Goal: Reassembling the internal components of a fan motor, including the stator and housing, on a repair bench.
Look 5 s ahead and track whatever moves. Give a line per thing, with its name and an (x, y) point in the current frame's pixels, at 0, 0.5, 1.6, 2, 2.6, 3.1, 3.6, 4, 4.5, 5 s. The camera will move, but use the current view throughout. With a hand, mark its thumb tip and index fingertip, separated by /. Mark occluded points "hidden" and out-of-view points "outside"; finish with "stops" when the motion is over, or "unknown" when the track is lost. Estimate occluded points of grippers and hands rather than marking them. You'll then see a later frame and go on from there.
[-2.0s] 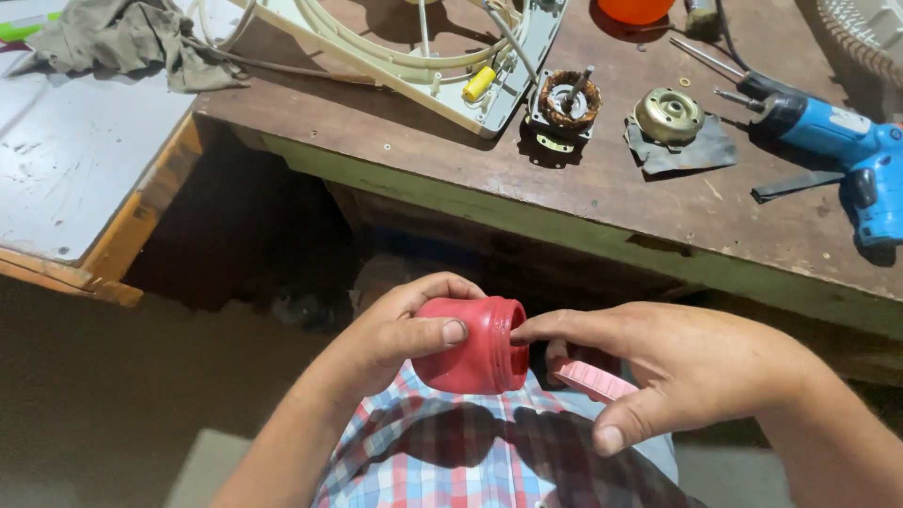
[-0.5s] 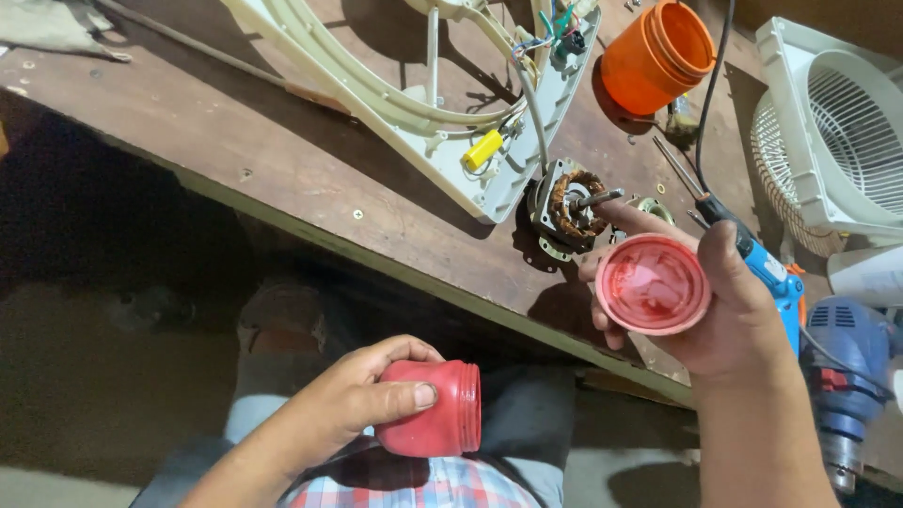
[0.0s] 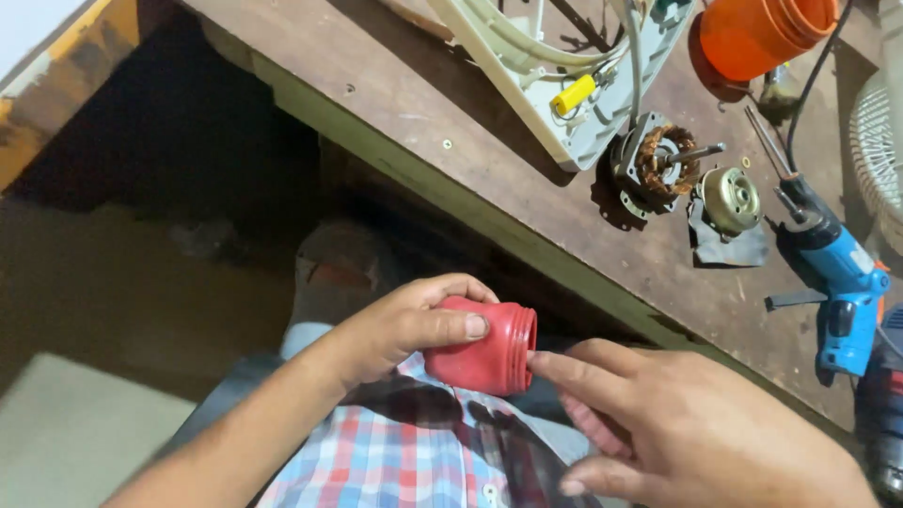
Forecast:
red grease jar: (480, 347) (476, 350) (461, 330) (462, 330) (459, 326) (458, 326) (462, 329) (461, 330) (476, 337) (483, 339)
pink jar lid: (593, 426) (554, 417) (718, 260) (707, 244) (700, 229) (718, 251) (714, 241) (747, 320) (763, 367) (806, 261)
left hand: (486, 323)/(500, 314) (485, 326)/(500, 317) (466, 303)/(476, 308) (465, 302)/(475, 308) (463, 298)/(473, 307) (462, 300)/(473, 306) (465, 300)/(479, 306) (464, 304)/(478, 308) (480, 315)/(489, 319) (490, 317)/(498, 315)
right hand: (559, 474)/(530, 357) (521, 480)/(521, 393) (670, 300)/(695, 168) (673, 274)/(685, 147) (660, 265)/(672, 139) (672, 283)/(693, 163) (739, 212)/(698, 156) (812, 316)/(701, 220) (789, 381)/(725, 272) (764, 256)/(770, 198)

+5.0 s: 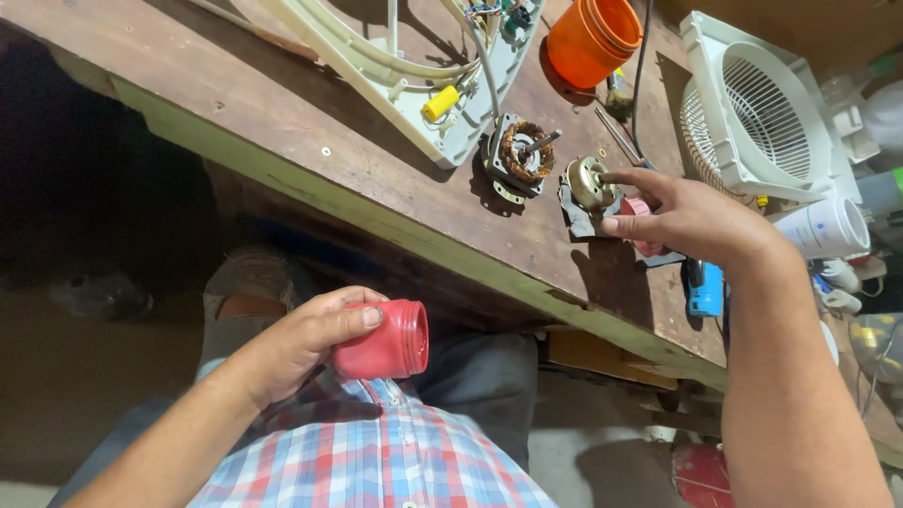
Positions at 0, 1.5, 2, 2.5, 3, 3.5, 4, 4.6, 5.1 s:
red grease jar: (381, 340) (422, 368) outside hidden hidden hidden hidden hidden hidden
pink jar lid: (639, 226) (441, 355) outside hidden hidden hidden hidden hidden hidden
brass-coloured motor end cover: (588, 183) (588, 183) (588, 183) (581, 179) (586, 136) (556, 137) (567, 132) (547, 143) (532, 148)
left hand: (381, 316)/(396, 316) (437, 404)/(435, 325) outside (137, 158)/(81, 82) (497, 208)/(509, 159) (486, 201)/(501, 172) (491, 202)/(502, 174) (494, 198)/(501, 171) (493, 198)/(497, 167)
right hand: (605, 225)/(608, 179) (449, 304)/(422, 326) (561, 312)/(548, 257) (577, 206)/(597, 125) (593, 187)/(611, 49) (565, 185)/(562, 52) (574, 181)/(577, 52) (561, 190)/(544, 71) (543, 194)/(531, 84)

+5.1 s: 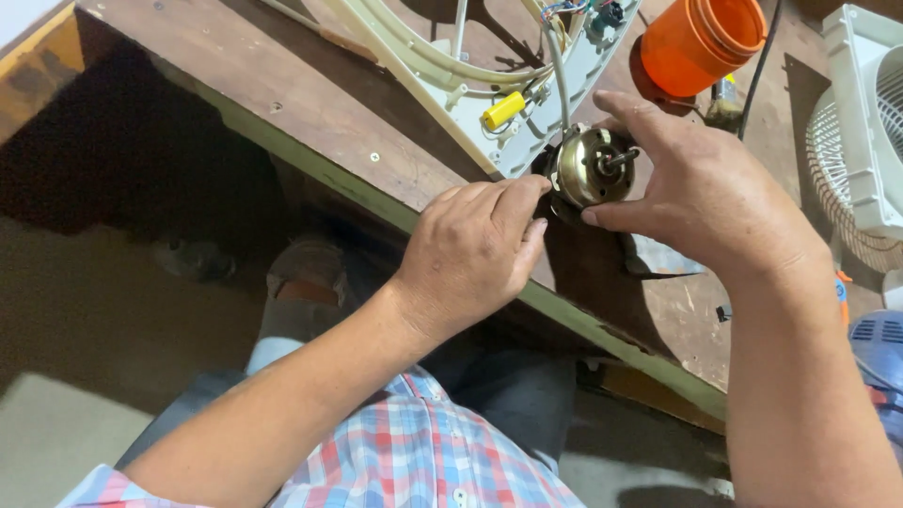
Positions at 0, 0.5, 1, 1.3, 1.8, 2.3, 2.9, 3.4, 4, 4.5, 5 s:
motor stator with copper windings: (562, 176) (577, 194) (571, 190) (566, 183) (579, 189) stops
rotor with steel shaft: (615, 161) (614, 162) (595, 156) (594, 154) (612, 159) hidden hidden hidden (606, 168) stops
grey cloth rag: outside outside outside outside outside outside outside outside outside outside (494, 360)
left hand: (537, 220)/(544, 188) (564, 225)/(573, 153) (581, 214)/(632, 116) (577, 214)/(623, 111) (626, 194)/(597, 144) (560, 141)/(586, 147) (544, 138)/(575, 148) (572, 158)/(561, 155) outside outside (507, 343)/(479, 318)
right hand: (598, 220)/(600, 95) (638, 237)/(707, 133) (624, 263)/(667, 197) (619, 271)/(663, 204) (632, 282)/(680, 210) (627, 282)/(668, 213) (626, 280)/(660, 215) (624, 282)/(652, 219) (635, 268)/(666, 219) (697, 279)/(701, 239) (478, 344)/(470, 347)

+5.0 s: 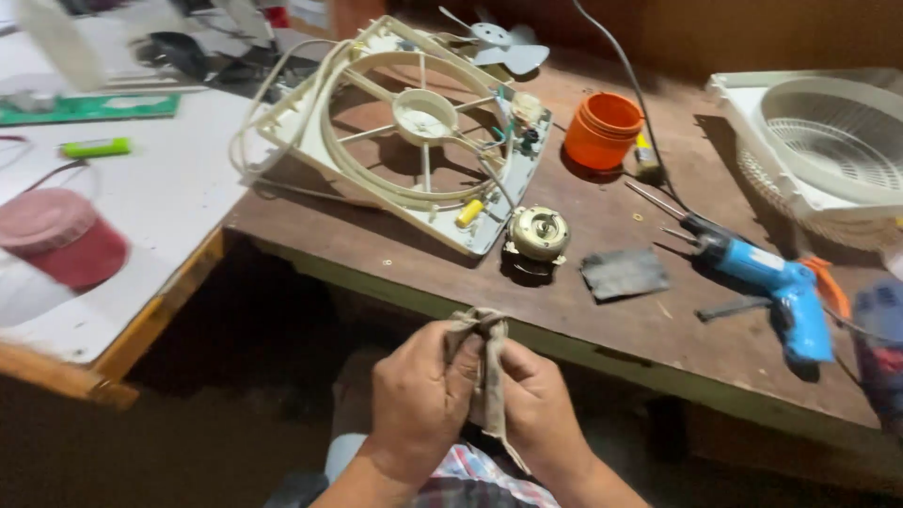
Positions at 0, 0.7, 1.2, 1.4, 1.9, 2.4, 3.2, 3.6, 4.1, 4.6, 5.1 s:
motor stator with copper windings: (535, 248) (535, 248) (527, 227) (527, 216) (538, 232) (524, 225) (525, 212) (523, 212) (519, 214) (523, 219) (525, 218)
brass-coloured motor end cover: (539, 231) (539, 231) (548, 225) (549, 218) (551, 242) (536, 235) (539, 215) (537, 217) (535, 218) (550, 213) (585, 189)
rotor with steel shaft: (543, 226) (543, 226) (568, 220) (569, 220) (563, 260) (555, 253) (557, 215) (555, 216) (554, 214) (566, 211) (565, 213)
grey cloth rag: (483, 367) (257, 106) stops
left hand: (476, 342)/(465, 339) (494, 269)/(478, 256) (540, 249)/(512, 240) (553, 243)/(508, 218) (551, 264)/(524, 216) (549, 244)/(506, 216) (548, 206)/(512, 204) (516, 190)/(523, 202) (497, 179)/(523, 189) (500, 187)/(516, 187) (493, 181)/(501, 185)
right hand: (474, 363)/(471, 370) (562, 227)/(569, 183) (558, 234)/(542, 191) (555, 240)/(549, 175) (549, 259)/(542, 205) (639, 177)/(639, 145) (577, 246)/(566, 188) (528, 255)/(540, 191) (531, 251)/(538, 191) (545, 242)/(553, 187) (595, 189)/(580, 172)

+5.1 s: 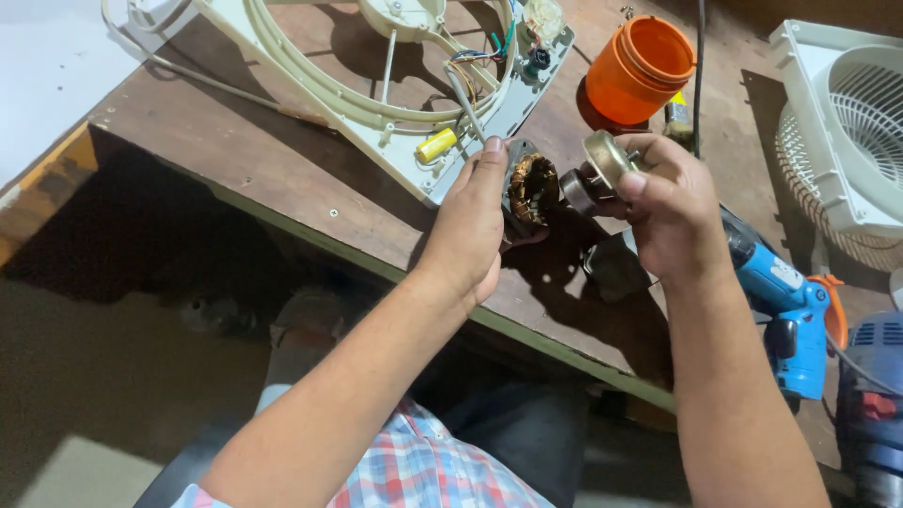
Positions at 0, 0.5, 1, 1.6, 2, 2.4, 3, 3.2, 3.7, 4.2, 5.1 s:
motor stator with copper windings: (528, 190) (533, 191) (529, 197) (523, 199) (528, 201) (529, 201) (545, 197) (534, 195) (523, 207) (521, 202) (523, 198)
brass-coloured motor end cover: (612, 165) (612, 155) (630, 152) (629, 149) (598, 167) (601, 158) (608, 152) (590, 162) (564, 182) (548, 187) (546, 193)
rotor with steel shaft: (580, 192) (588, 174) (599, 173) (605, 166) (585, 176) (580, 175) (573, 174) (556, 187) (582, 176) (575, 179) (567, 188)
small brass washer: (654, 195) (654, 195) (654, 195) (654, 195) (654, 195) (654, 195) (654, 195) (654, 195) (654, 195) (654, 195) (632, 179)
left hand: (497, 136)/(504, 135) (492, 129)/(515, 138) (484, 134)/(519, 140) (475, 143)/(524, 159) (484, 143)/(536, 162) (489, 145)/(522, 156) (523, 143)/(543, 140) (517, 155)/(534, 147) (509, 149)/(536, 147) (502, 150)/(521, 149) (548, 190)/(516, 148)
right hand: (630, 172)/(608, 137) (665, 130)/(603, 140) (690, 135)/(620, 126) (688, 128)/(618, 142) (638, 134)/(574, 165) (655, 130)/(586, 151) (656, 144)/(623, 131) (615, 167)/(605, 136) (554, 220)/(583, 125) (538, 228)/(566, 139) (655, 198)/(657, 198)

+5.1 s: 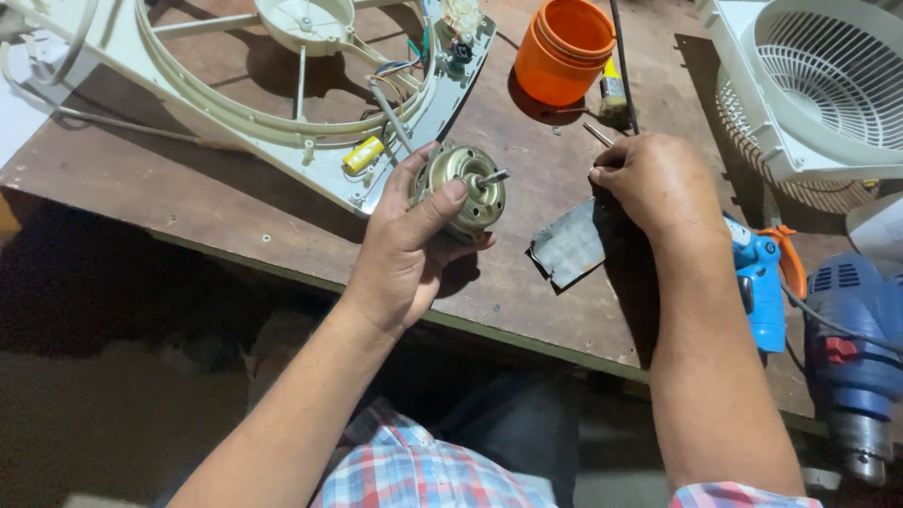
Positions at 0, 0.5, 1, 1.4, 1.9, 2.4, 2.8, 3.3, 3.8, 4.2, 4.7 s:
rotor with steel shaft: (487, 181) (497, 180) (492, 177) (493, 179) (494, 182) (498, 186) (498, 188) (494, 188) (507, 204) (503, 200) (498, 201)
small brass washer: (554, 160) (535, 154) (512, 172) (506, 174) (499, 180) hidden hidden hidden hidden hidden hidden
left hand: (458, 188)/(437, 147) (471, 186)/(439, 144) (465, 178)/(436, 144) (467, 175)/(427, 144) (470, 178)/(429, 144) (473, 182)/(431, 144) (473, 183)/(435, 144) (469, 190)/(432, 143) (497, 225)/(429, 130) (469, 200)/(426, 134) (441, 183)/(443, 135)
right hand: (596, 176)/(599, 175) (536, 157)/(534, 152) (517, 175)/(514, 167) (515, 170)/(510, 169) (503, 185)/(505, 165) (486, 192)/(483, 171) (488, 194)/(483, 170) (486, 227)/(491, 138) (476, 243)/(476, 145) (463, 244)/(470, 146) (464, 240)/(462, 163)

